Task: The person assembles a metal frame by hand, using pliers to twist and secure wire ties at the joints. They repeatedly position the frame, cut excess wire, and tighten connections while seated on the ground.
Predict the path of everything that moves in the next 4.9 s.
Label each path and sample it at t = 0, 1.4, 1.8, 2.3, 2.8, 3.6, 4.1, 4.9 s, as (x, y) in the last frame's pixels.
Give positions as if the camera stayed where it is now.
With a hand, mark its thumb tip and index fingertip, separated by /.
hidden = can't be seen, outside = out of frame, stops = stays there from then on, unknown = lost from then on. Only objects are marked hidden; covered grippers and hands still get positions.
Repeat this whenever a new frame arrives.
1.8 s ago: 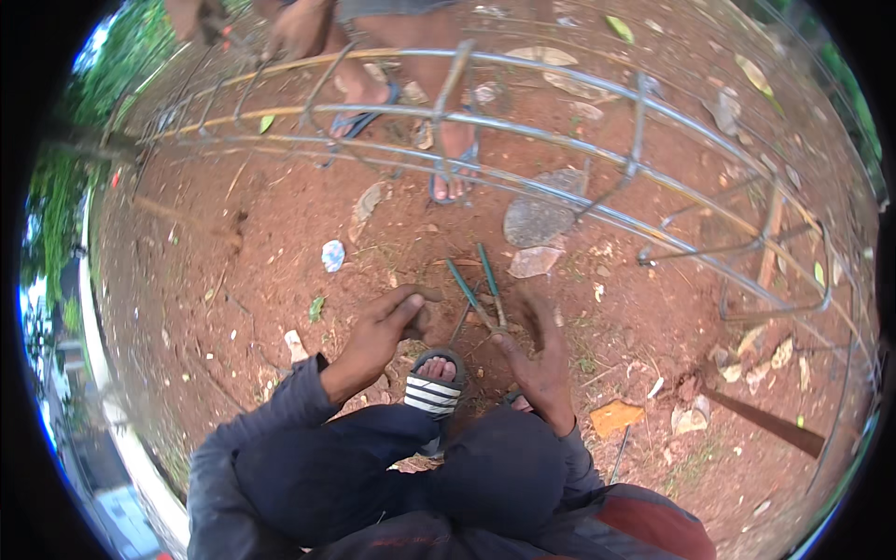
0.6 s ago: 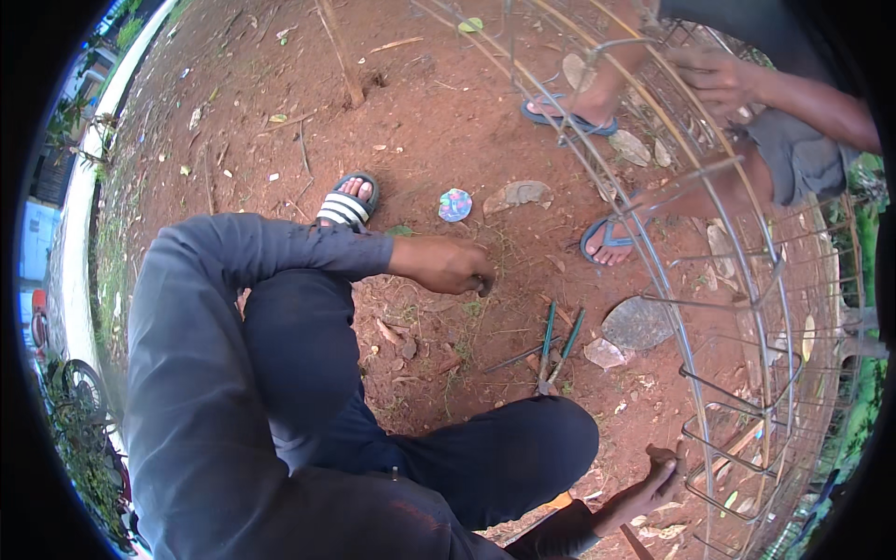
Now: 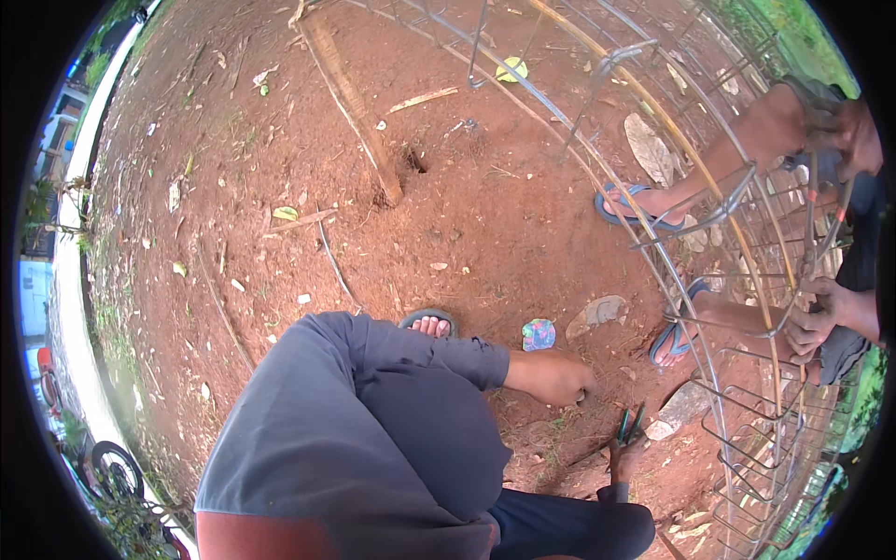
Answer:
green-handled pliers: (624, 431) (501, 290) (504, 286) (515, 295) stops
thin tie wire: (581, 396) (420, 270) (457, 226) (456, 140) (455, 68) hidden hidden hidden
left hand: (577, 402)/(581, 398) (412, 279)/(420, 275) (445, 225)/(452, 229) (337, 116)/(341, 118) (443, 64)/(452, 66) (521, 84)/(525, 68) (526, 79)/(511, 64) (517, 82)/(513, 68)
right hand: (616, 437)/(642, 423) (505, 317)/(502, 302) (514, 240)/(514, 221) (491, 118)/(524, 102) (492, 119)/(514, 110) (478, 102)/(509, 97) (465, 96)/(494, 101) (471, 106)/(516, 93)

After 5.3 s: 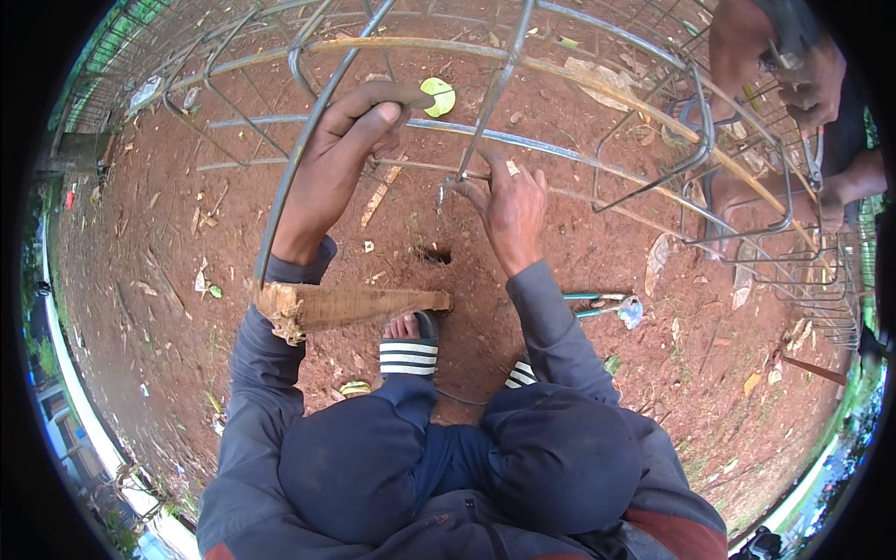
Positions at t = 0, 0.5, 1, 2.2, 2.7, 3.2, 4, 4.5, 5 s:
thin tie wire: (417, 101) hidden hidden (442, 258) (395, 227) (415, 224) (393, 218) (462, 220) (481, 254)
left hand: (407, 112)/(428, 107) (304, 227)/(314, 244) (363, 300)/(367, 302) (436, 259)/(443, 259) (382, 221)/(395, 224) (396, 222)/(411, 218) (382, 203)/(385, 204) (425, 215)/(423, 209) (457, 267)/(465, 264)
right hand: (461, 188)/(488, 151) (462, 183)/(486, 152) (457, 187)/(482, 162) (477, 199)/(504, 154) (524, 250)/(536, 227) (542, 212)/(515, 207) (436, 267)/(441, 278) (511, 213)/(490, 214) (533, 212)/(513, 229)

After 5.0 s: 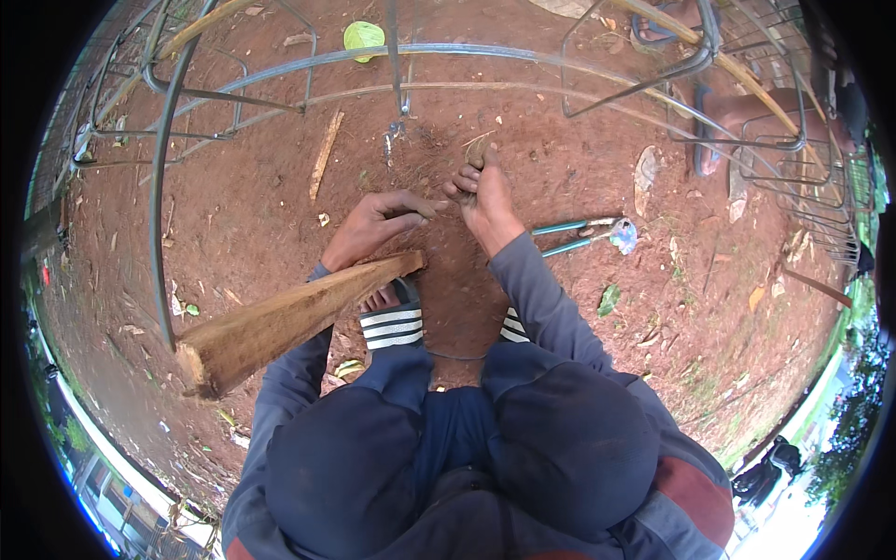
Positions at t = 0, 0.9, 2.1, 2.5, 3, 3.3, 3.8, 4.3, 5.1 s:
thin tie wire: (445, 200) (449, 179) (414, 142) (419, 125) (412, 122) (410, 123) (414, 117) (407, 113) (403, 111)
left hand: (420, 221)/(429, 216) (415, 171)/(427, 167) (407, 157)/(416, 146) (415, 133)/(424, 124) (411, 143)/(413, 127) (408, 144)/(407, 132) (399, 150)/(406, 129) (367, 147)/(383, 118) (371, 136)/(390, 107)
right hand: (496, 142)/(476, 164) (510, 145)/(485, 155) (415, 120)/(434, 83) (418, 115)/(440, 76) (416, 119)/(431, 92) (417, 121)/(433, 88) (416, 121)/(433, 95) (415, 125)/(423, 98) (409, 125)/(422, 85)

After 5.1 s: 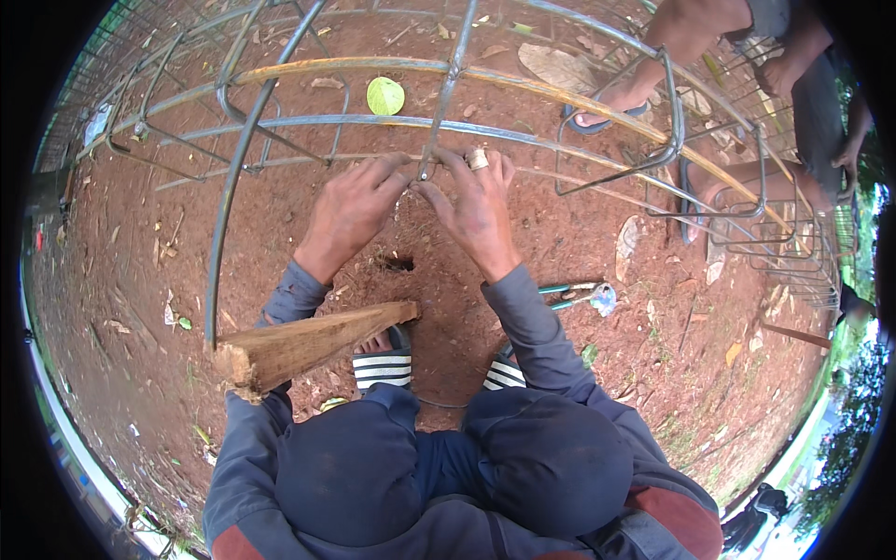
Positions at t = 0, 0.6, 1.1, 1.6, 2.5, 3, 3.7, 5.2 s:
thin tie wire: (420, 175) (424, 163) (423, 160) (430, 168) (420, 191) (421, 193) (437, 190) hidden
left hand: (389, 193)/(409, 170) (403, 155)/(406, 142) (404, 155)/(406, 149) (417, 198)/(409, 167) (405, 242)/(406, 212) (413, 224)/(400, 204) (408, 264)/(420, 200) (500, 307)/(497, 296)
right hand: (424, 188)/(439, 154) (428, 180)/(439, 162) (425, 175)/(438, 159) (435, 178)/(446, 161) (433, 192)/(436, 172) (433, 208)/(436, 188) (428, 195)/(437, 182) (549, 300)/(545, 283)

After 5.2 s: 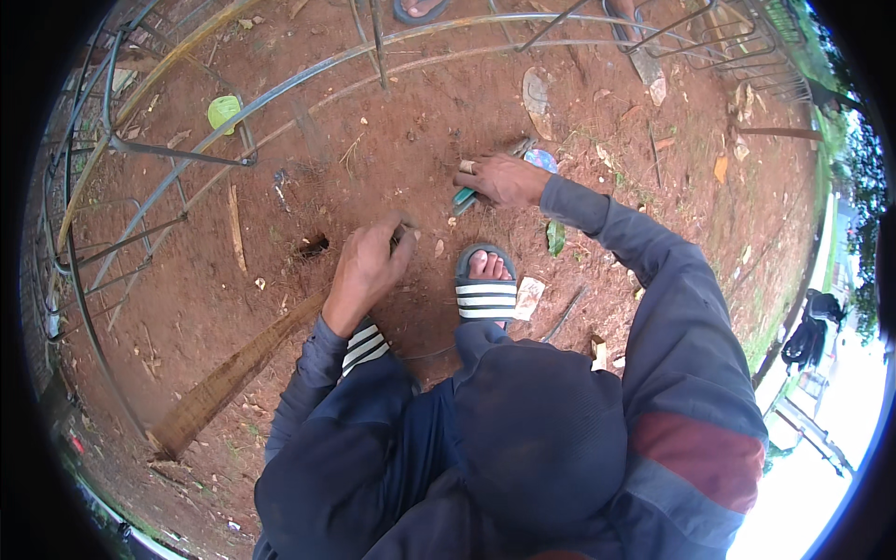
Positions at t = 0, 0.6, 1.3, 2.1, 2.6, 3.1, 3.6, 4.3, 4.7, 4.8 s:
green-handled pliers: (484, 179) (325, 278) (306, 229) (298, 212) (293, 228) (272, 242) (268, 218) (269, 245) (264, 241) (267, 237)
thin tie wire: hidden hidden (279, 158) (278, 152) (266, 156) (254, 160) (279, 152) (265, 163) (262, 169) (260, 162)
left hand: (412, 239)/(406, 228) (373, 271)/(380, 244) (373, 220)/(369, 213) (372, 203)/(375, 189) (344, 224)/(362, 193) (330, 210)/(350, 216) (340, 211)/(327, 213) (381, 272)/(377, 262) (375, 279)/(369, 285) (364, 276)/(345, 281)
right hand: (479, 199)/(465, 184) (414, 279)/(379, 289) (358, 228)/(353, 201) (349, 215)/(339, 187) (345, 199)/(339, 178) (356, 177)/(330, 166) (313, 212)/(309, 179) (272, 186)/(297, 208) (299, 206)/(277, 244) (322, 237)/(307, 264)

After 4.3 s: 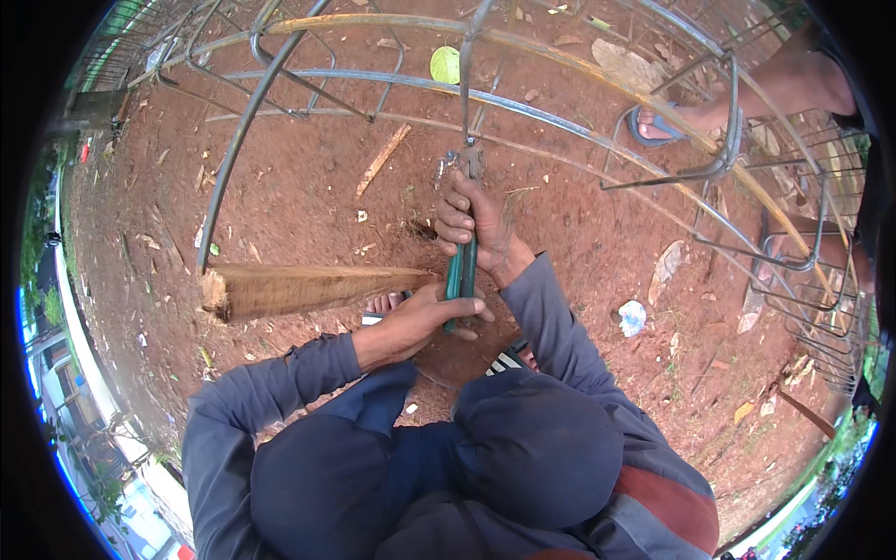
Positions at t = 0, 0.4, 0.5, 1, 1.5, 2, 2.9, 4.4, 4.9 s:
green-handled pliers: (465, 235) (459, 228) (449, 220) (453, 229) (443, 219) (462, 228) (448, 216) (452, 220) (436, 207)
thin tie wire: (470, 147) (464, 148) (463, 139) (472, 144) (460, 140) (464, 139) (460, 134) (465, 132) (452, 127)
left hand: (482, 305)/(478, 291) (477, 308)/(462, 305) (467, 296)/(445, 284) (466, 283)/(452, 277) (444, 278)/(424, 274) (479, 294)/(476, 288) (461, 279)/(432, 265) (470, 289)/(474, 287) (442, 270)/(407, 268)
right hand: (463, 170)/(466, 204) (465, 202)/(423, 210) (458, 238)/(424, 243) (430, 208)/(436, 210) (448, 208)/(438, 201) (472, 178)/(446, 205) (452, 159)/(431, 186) (460, 173)/(438, 186) (421, 188)/(420, 209)

